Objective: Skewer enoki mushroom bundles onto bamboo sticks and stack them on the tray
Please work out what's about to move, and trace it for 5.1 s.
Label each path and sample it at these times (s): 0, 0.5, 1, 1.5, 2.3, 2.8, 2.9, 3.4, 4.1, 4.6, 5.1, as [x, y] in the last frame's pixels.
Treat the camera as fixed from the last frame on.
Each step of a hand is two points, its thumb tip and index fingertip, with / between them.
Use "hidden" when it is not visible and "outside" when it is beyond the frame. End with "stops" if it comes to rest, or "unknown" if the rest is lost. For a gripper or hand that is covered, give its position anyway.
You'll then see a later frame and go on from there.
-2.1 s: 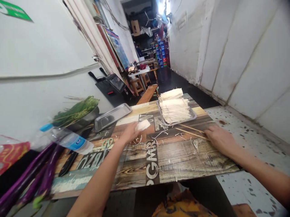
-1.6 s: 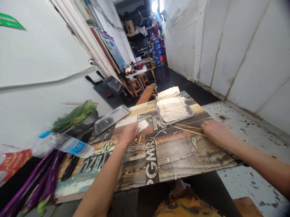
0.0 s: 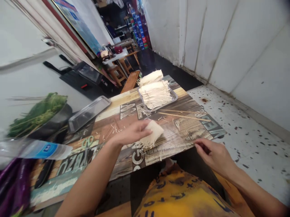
wide enoki mushroom bundle: [151, 137] [156, 137] [156, 137] [163, 132] stops
slim enoki mushroom bundle: [153, 127] [151, 125] [147, 121] [140, 127] stops
bamboo skewer: [182, 136] [184, 143] [183, 149] [183, 149] [183, 150] [183, 150] [183, 149] [183, 150] [182, 149] stops
left hand: [154, 132]/[159, 128] [153, 123]/[155, 119] [148, 121]/[147, 119] [163, 137]/[158, 126] [163, 137]/[160, 126] [163, 136]/[160, 126] [162, 136]/[160, 126] [162, 136]/[160, 126] [163, 136]/[160, 126] [162, 136]/[160, 126] [164, 139]/[160, 127]
right hand: [197, 146]/[194, 145] [204, 162]/[196, 154] [205, 167]/[195, 160] [209, 170]/[197, 160] [208, 172]/[195, 161] [209, 172]/[196, 160] [208, 172]/[196, 160] [209, 172]/[195, 160] [206, 171]/[194, 159] [204, 170]/[193, 159] [200, 171]/[191, 160]

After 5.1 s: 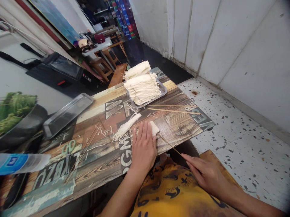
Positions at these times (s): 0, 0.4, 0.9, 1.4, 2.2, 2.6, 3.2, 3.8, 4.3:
wide enoki mushroom bundle: [154, 128] [154, 129] [154, 128] [154, 128] [155, 129] [155, 129] [148, 136] [155, 132] [157, 133]
slim enoki mushroom bundle: [128, 125] [128, 125] [128, 125] [128, 125] [128, 125] [128, 125] [134, 120] [128, 126] [128, 126]
bamboo skewer: [171, 145] [170, 146] [169, 146] [167, 147] [170, 153] [166, 149] [165, 145] stops
left hand: [154, 136]/[150, 124] [160, 140]/[152, 126] [161, 140]/[153, 125] [161, 141]/[152, 125] [161, 140]/[152, 126] [161, 140]/[153, 125] [132, 121]/[131, 116] [156, 141]/[153, 129] [157, 139]/[155, 131]
right hand: [191, 164]/[181, 155] [189, 165]/[180, 157] [185, 162]/[178, 158] [180, 161]/[173, 157] [177, 162]/[176, 168] [170, 155]/[171, 163] [173, 154]/[173, 160] [175, 155]/[169, 145] [180, 159]/[169, 150]

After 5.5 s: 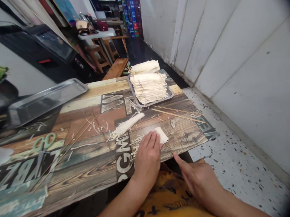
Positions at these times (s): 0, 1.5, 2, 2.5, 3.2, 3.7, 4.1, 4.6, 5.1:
wide enoki mushroom bundle: [161, 136] [162, 136] [162, 136] [162, 136] [162, 136] [162, 136] [162, 135] [161, 136] [150, 137]
slim enoki mushroom bundle: [128, 125] [128, 125] [128, 125] [128, 125] [128, 125] [128, 125] [128, 125] [128, 125] [138, 117]
bamboo skewer: [170, 149] [171, 149] [170, 151] [170, 148] [170, 148] [170, 148] [169, 147] [167, 144] [165, 139]
left hand: [160, 144]/[160, 135] [160, 145]/[160, 135] [160, 146]/[160, 136] [160, 145]/[160, 136] [159, 144]/[161, 136] [159, 144]/[161, 136] [159, 144]/[161, 136] [161, 145]/[162, 137] [137, 120]/[140, 119]
right hand: [185, 168]/[174, 153] [183, 162]/[175, 158] [182, 163]/[172, 159] [182, 164]/[172, 153] [183, 166]/[174, 152] [185, 166]/[174, 152] [183, 163]/[173, 150] [174, 151]/[169, 144] [175, 151]/[168, 142]

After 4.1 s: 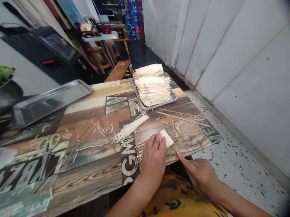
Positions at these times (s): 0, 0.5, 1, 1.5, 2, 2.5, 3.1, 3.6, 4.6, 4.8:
wide enoki mushroom bundle: [166, 138] [166, 139] [157, 140] [153, 139] [153, 138] [153, 138] [151, 137] [151, 131] [148, 133] [138, 140]
slim enoki mushroom bundle: [132, 127] [132, 127] [141, 120] [144, 121] [145, 120] [145, 120] [146, 120] [146, 121] [141, 123] [127, 131]
bamboo skewer: [174, 149] [173, 147] [170, 141] [166, 139] [165, 138] [166, 139] [163, 136] [160, 133] [160, 137] [149, 154]
left hand: [164, 147]/[165, 139] [166, 148]/[167, 140] [142, 123]/[144, 121] [146, 123]/[147, 124] [146, 123]/[147, 125] [146, 122]/[147, 124] [146, 123]/[148, 127] [146, 124]/[149, 126] [136, 128]/[137, 120] [127, 136]/[130, 123]
right hand: [188, 166]/[178, 153] [180, 154]/[174, 147] [180, 154]/[173, 145] [176, 148]/[168, 141] [174, 148]/[167, 141] [174, 148]/[167, 142] [171, 145]/[166, 144] [168, 142]/[162, 138] [166, 142]/[159, 140] [157, 165]/[149, 156]

